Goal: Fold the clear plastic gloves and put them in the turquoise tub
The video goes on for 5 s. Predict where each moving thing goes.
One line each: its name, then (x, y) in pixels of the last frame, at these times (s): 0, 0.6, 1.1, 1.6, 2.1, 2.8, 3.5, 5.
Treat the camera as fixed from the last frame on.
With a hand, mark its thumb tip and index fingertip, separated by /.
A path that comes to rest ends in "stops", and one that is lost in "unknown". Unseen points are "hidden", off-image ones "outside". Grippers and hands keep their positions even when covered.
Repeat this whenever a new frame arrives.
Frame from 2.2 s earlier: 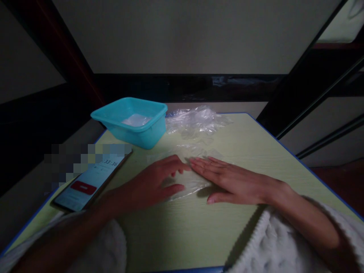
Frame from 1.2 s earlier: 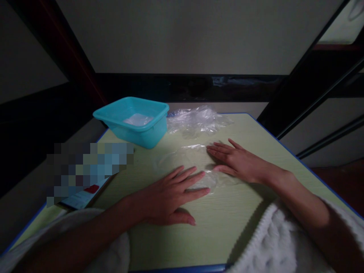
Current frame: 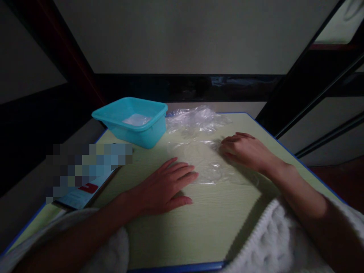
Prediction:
clear plastic glove: (206, 162) (206, 162) (204, 164) (203, 166) (198, 167) (200, 173) (203, 175) (204, 181)
left hand: (194, 203)/(198, 177) (193, 202)/(197, 179) (195, 206)/(198, 181) (194, 197)/(197, 178) (186, 176)/(188, 160) (186, 177)/(188, 168) (188, 176)/(192, 160) (188, 175)/(190, 163)
right hand: (226, 150)/(225, 153) (227, 145)/(222, 146) (217, 153)/(214, 157) (204, 158)/(201, 143) (203, 163)/(200, 148) (220, 152)/(218, 155) (214, 135)/(215, 138) (214, 157)/(211, 155)

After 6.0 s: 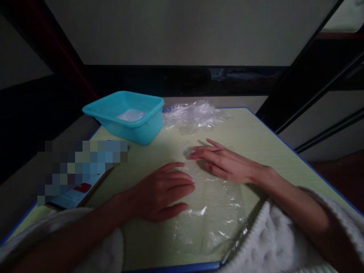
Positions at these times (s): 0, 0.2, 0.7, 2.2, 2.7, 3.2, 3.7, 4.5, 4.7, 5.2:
clear plastic glove: (208, 193) (208, 194) (206, 192) (198, 190) stops
left hand: (189, 204)/(196, 194) (179, 178)/(188, 173) (178, 178)/(185, 175) (180, 169)/(188, 155) (186, 182)/(196, 162) unknown
right hand: (206, 165)/(189, 161) (203, 170)/(189, 168) (204, 164)/(192, 162) (218, 151)/(204, 144) (215, 152)/(201, 147) (213, 154)/(196, 147) (205, 159)/(188, 151) (211, 149)/(199, 140) (210, 150)/(199, 142) (204, 168)/(191, 161)

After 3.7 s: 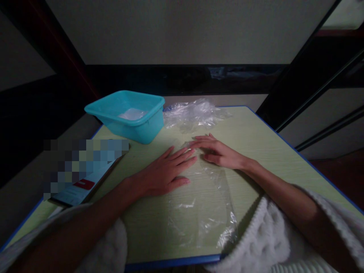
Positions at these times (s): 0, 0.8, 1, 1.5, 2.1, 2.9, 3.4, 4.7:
left hand: (188, 180)/(196, 161) (177, 170)/(186, 151) (180, 177)/(189, 156) (179, 177)/(187, 155) (178, 187)/(187, 163) (175, 182)/(183, 158) (174, 182)/(183, 156) (178, 175)/(179, 171)
right hand: (205, 157)/(188, 149) (211, 147)/(200, 138) (210, 148)/(199, 141) (205, 165)/(191, 158) (208, 171)/(194, 159) (225, 212)/(202, 170) (236, 236)/(200, 176) (242, 241)/(246, 240)

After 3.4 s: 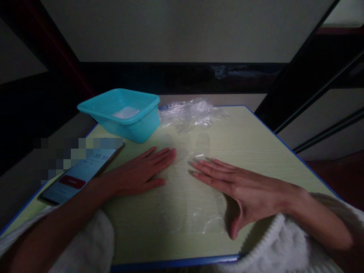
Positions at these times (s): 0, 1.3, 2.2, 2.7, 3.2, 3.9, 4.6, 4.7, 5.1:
clear plastic glove: (189, 182) (188, 182) (193, 171) (193, 167) (192, 173) (192, 175) (192, 176) (192, 176) (193, 172)
left hand: (167, 182)/(177, 156) (170, 175)/(172, 171) (178, 210)/(190, 183) (173, 191)/(188, 182) (175, 197)/(187, 189) (167, 183)/(175, 171) (169, 173)/(173, 172) (169, 174)/(173, 173) (166, 175)/(175, 178)
right hand: (227, 238)/(192, 176) (232, 244)/(236, 242) (241, 197)/(246, 203) (223, 198)/(212, 175) (217, 182)/(206, 177) (217, 182)/(207, 179) (216, 175)/(208, 176) (216, 176)/(208, 176) (219, 179)/(204, 178)

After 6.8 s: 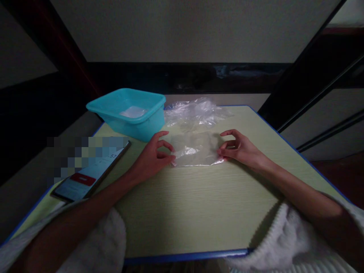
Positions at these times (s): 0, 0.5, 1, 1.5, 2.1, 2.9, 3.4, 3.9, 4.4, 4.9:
left hand: (176, 157)/(169, 136) (177, 161)/(168, 136) (177, 161)/(170, 137) (178, 161)/(171, 140) (183, 168)/(187, 148) unknown
right hand: (214, 151)/(221, 137) (216, 155)/(221, 137) (217, 157)/(218, 139) (220, 157)/(215, 142) (208, 168)/(204, 148) (204, 182)/(196, 153) (219, 158)/(214, 137) (209, 176)/(200, 148) (207, 203)/(194, 161) (212, 194)/(199, 157)

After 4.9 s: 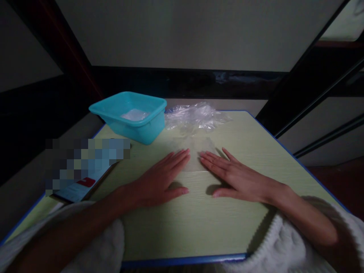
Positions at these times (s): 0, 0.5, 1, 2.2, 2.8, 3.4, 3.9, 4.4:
clear plastic glove: (195, 155) (195, 154) (195, 153) (197, 150) (201, 152) (202, 173) (194, 175) (196, 173)
left hand: (187, 188)/(191, 157) (175, 178)/(182, 157) (176, 175)/(182, 157) (175, 160)/(181, 163) (171, 151)/(178, 153) (170, 148)/(169, 158) (173, 155)/(171, 160) (176, 153)/(171, 160)
right hand: (211, 198)/(199, 161) (218, 173)/(210, 170) (218, 167)/(211, 168) (222, 159)/(214, 161) (230, 148)/(227, 152) (228, 147)/(233, 153) (212, 152)/(216, 158) (212, 151)/(217, 156)

